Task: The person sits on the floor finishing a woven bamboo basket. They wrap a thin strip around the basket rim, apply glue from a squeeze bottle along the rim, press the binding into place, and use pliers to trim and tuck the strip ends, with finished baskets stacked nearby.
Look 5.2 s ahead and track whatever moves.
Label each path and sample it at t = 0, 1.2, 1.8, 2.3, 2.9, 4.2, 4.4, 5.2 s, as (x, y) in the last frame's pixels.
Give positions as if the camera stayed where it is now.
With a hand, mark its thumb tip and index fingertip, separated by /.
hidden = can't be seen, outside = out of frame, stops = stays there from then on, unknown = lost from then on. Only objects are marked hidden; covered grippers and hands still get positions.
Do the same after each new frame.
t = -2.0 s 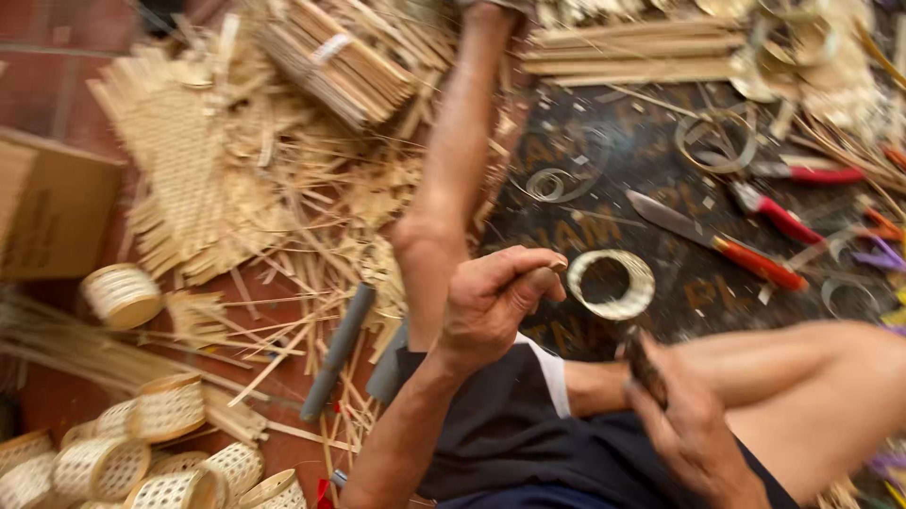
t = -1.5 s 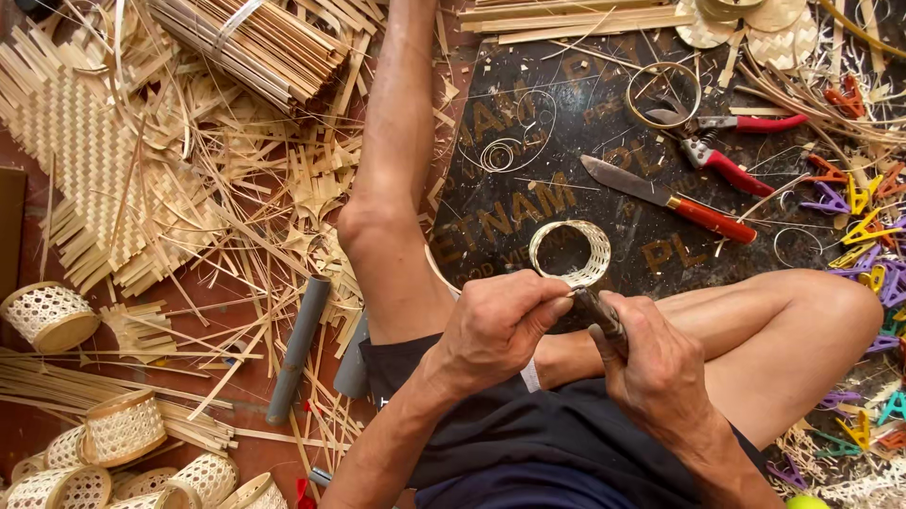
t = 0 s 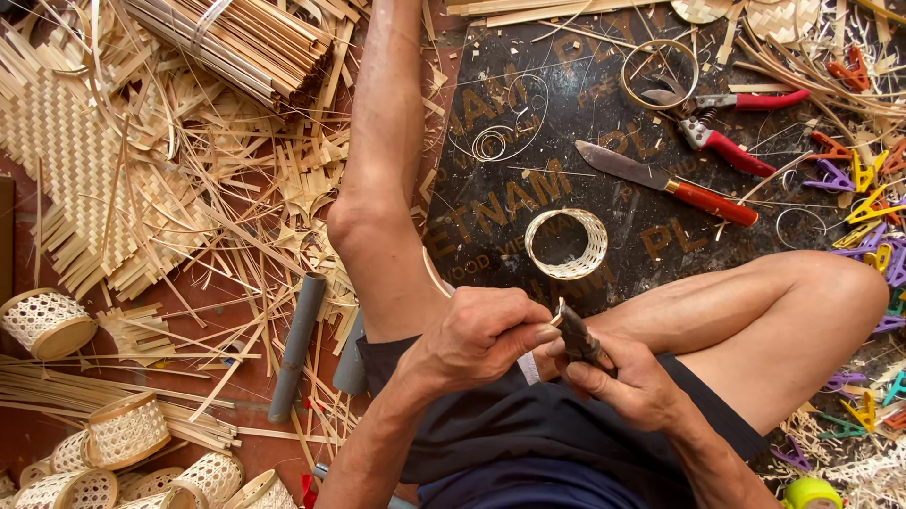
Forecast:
dark-handled pliers: (582, 341) (549, 89) (568, 92) stops
red-handled pruning shears: (712, 123) (712, 123) (712, 123) (712, 123) (700, 127) (637, 320) (671, 284) (736, 145)
thin bamboo strip: (556, 320) (438, 246) (571, 267) (603, 320) (538, 258) (553, 265) (534, 266) (527, 260)
left hand: (550, 333)/(546, 324) (363, 259)/(390, 242) (397, 237)/(411, 237) (446, 281)/(467, 281) (531, 264)/(535, 258) (558, 274)/(552, 261) (538, 269)/(530, 261) (370, 240)/(393, 238)
right hand: (568, 367)/(553, 343) (536, 115)/(559, 76) (737, 258)/(713, 224) (770, 289)/(732, 301) (682, 162)/(711, 80) (647, 339)/(640, 283) (672, 290)/(662, 259) (683, 245)/(652, 212)

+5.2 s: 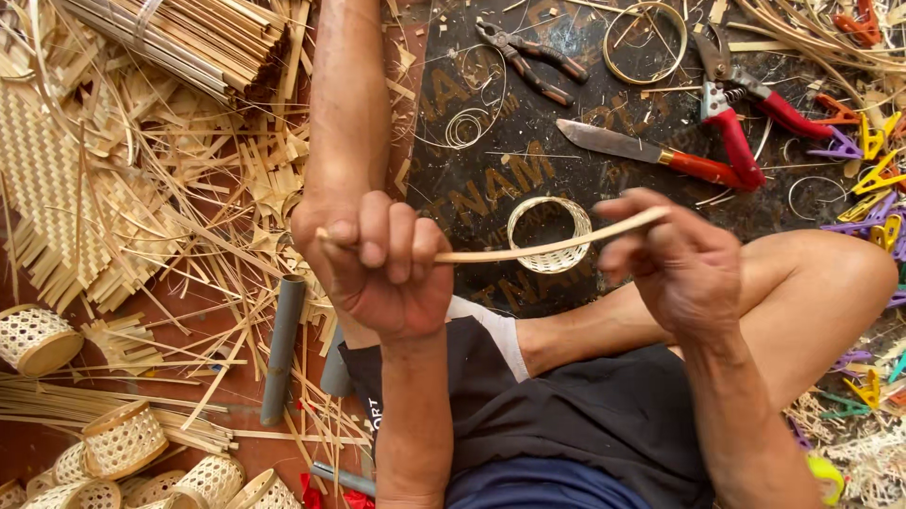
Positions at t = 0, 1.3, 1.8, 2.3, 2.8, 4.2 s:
thin bamboo strip: (503, 256) (549, 203) stops
left hand: (322, 248)/(346, 245) (523, 295)/(531, 280) (530, 290)/(535, 276) (533, 275)/(529, 278) (523, 286)/(531, 276) (533, 278)/(543, 266)
right hand: (677, 227)/(643, 191) (586, 299)/(594, 282) (583, 292)/(584, 275) (571, 296)/(579, 281) (569, 293)/(571, 281) (576, 273)/(577, 275)

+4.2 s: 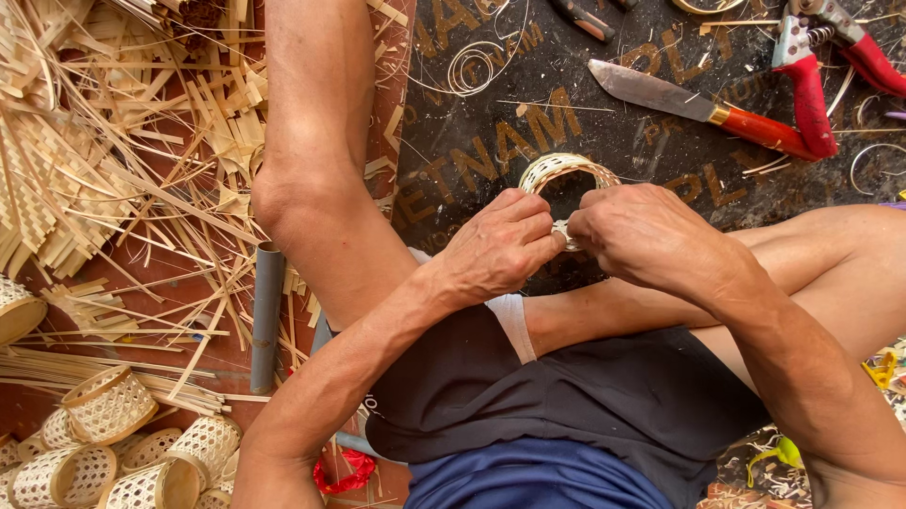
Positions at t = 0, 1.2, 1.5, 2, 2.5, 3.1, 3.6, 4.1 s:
thin bamboo strip: (566, 163) (541, 169) (543, 173) (533, 172) (532, 177) (525, 183) (567, 163) (562, 161)
left hand: (547, 251)/(560, 237) (536, 251)/(559, 240) (534, 254)/(558, 246) (535, 251)/(558, 242) (528, 251)/(556, 242) (530, 250)/(557, 243) (536, 247)/(561, 243) (540, 249)/(568, 245)
right hand: (594, 242)/(595, 244) (560, 179)/(554, 163) (556, 180)/(553, 168) (561, 175)/(572, 173) (567, 176)/(565, 168) (546, 186)/(548, 173) (605, 186)/(614, 165) (599, 170)/(605, 174)

